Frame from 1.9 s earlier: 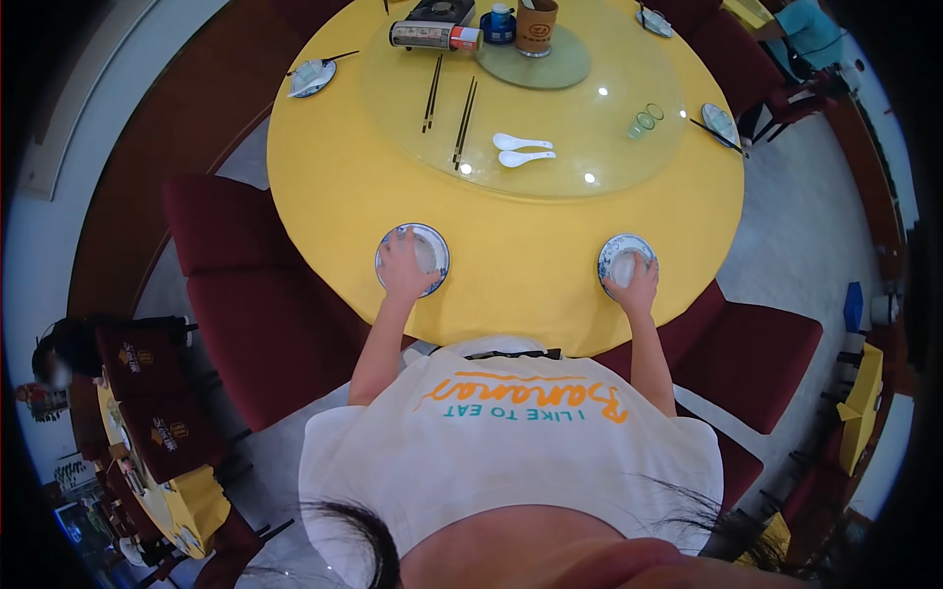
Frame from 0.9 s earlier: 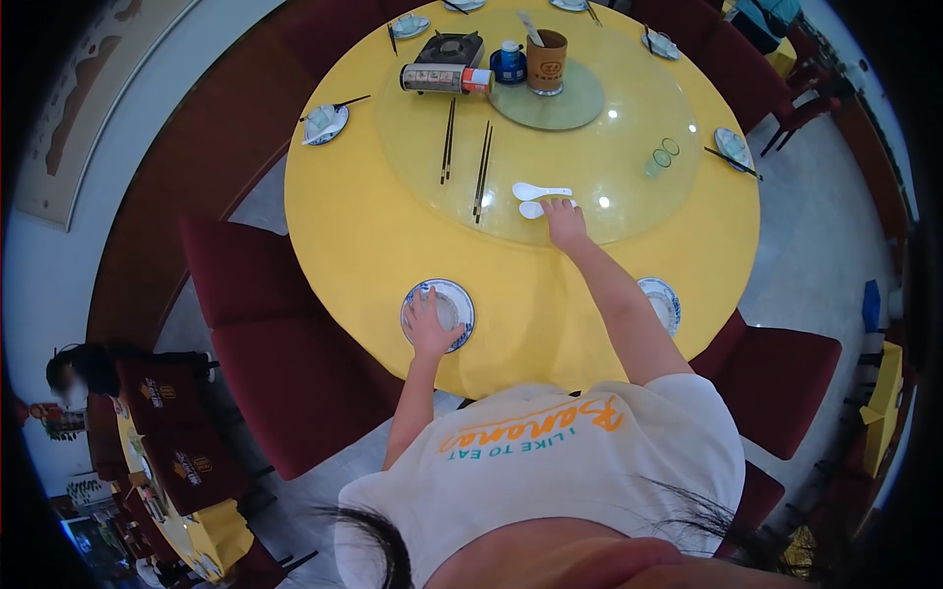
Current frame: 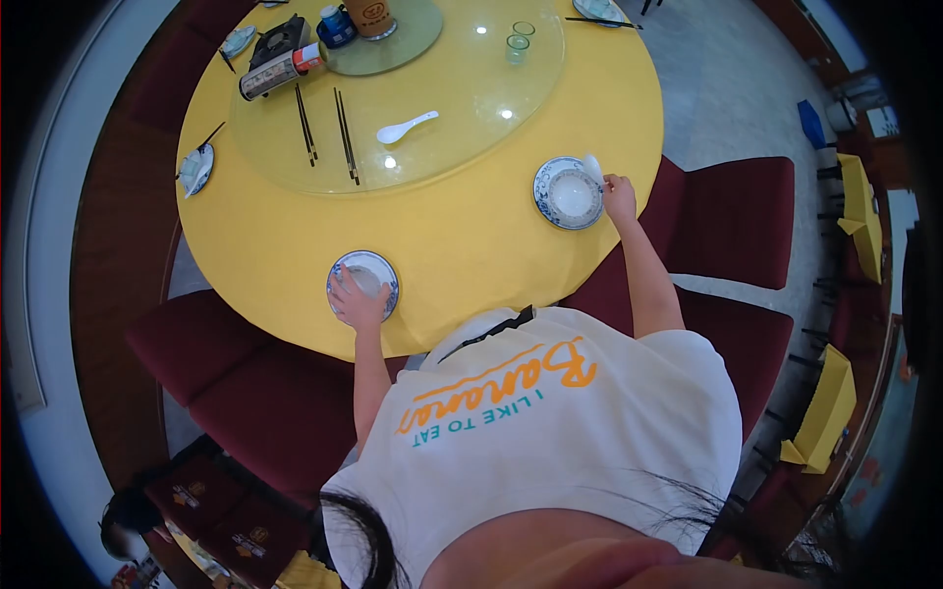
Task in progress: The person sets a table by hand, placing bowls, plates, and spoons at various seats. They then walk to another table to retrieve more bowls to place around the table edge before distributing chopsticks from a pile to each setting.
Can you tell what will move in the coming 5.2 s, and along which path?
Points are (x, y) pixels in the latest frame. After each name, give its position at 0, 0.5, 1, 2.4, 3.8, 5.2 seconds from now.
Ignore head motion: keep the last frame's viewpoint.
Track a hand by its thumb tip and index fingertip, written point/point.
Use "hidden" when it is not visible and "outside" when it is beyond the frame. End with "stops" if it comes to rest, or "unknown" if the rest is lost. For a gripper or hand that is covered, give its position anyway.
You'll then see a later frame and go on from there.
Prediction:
white ceramic spoon: (597, 172) (592, 175) (603, 198) stops
white ceramic spoon: (404, 128) (404, 128) (404, 128) (364, 176) (344, 309) hidden
left hand: (385, 288)/(342, 266) (386, 290)/(343, 265) (386, 264)/(350, 241) (366, 197)/(357, 179) (353, 316)/(336, 308) (352, 171)/(338, 169)
right hand: (608, 183)/(607, 178) (598, 186)/(596, 180) (625, 227)/(630, 218) (577, 313)/(581, 312) (598, 462)/(578, 445) (594, 325)/(596, 328)

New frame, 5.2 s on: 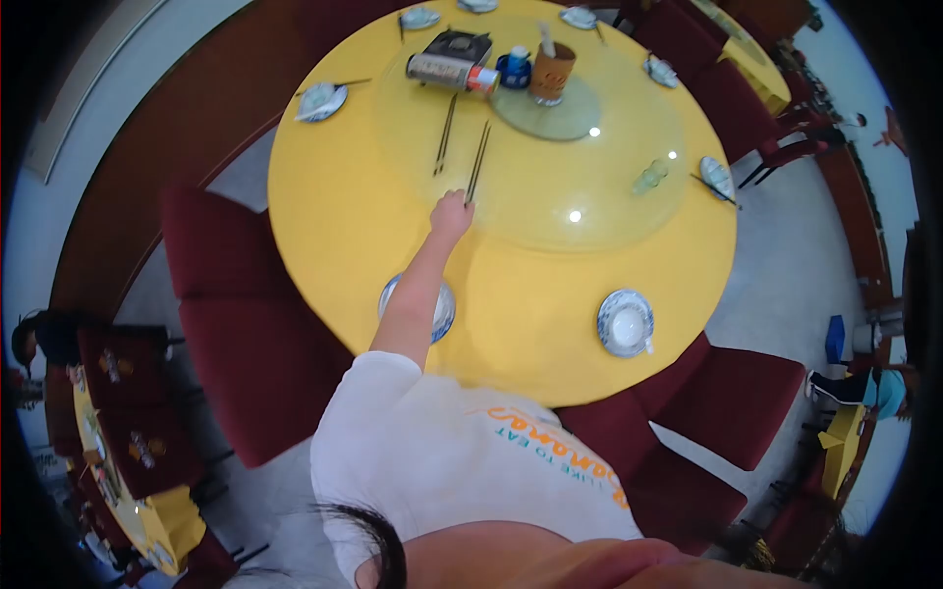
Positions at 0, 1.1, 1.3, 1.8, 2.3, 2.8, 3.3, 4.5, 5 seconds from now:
pair of dark chopsticks: (445, 134) (479, 156) (483, 151) (519, 195) (498, 229) (513, 250) (550, 328) (505, 333) (495, 327)
pair of dark chopsticks: (477, 163) (486, 159) (490, 155) (526, 199) (513, 222) (527, 252) (578, 322) (563, 354) (572, 352)
left hand: (472, 205)/(460, 194) (466, 193)/(454, 183) (484, 190)/(469, 169) (486, 235)/(492, 215) (506, 245)/(496, 244) (516, 275)/(514, 284) (537, 356)/(538, 363) (497, 338)/(497, 316) (497, 337)/(496, 315)
right hand: (586, 440)/(585, 443) (559, 452)/(557, 454) (563, 448)/(561, 450) (566, 446)/(565, 447) (572, 440)/(571, 441) (574, 444)/(575, 444) (566, 329)/(553, 327) (555, 351)/(553, 348) (559, 354)/(558, 350)

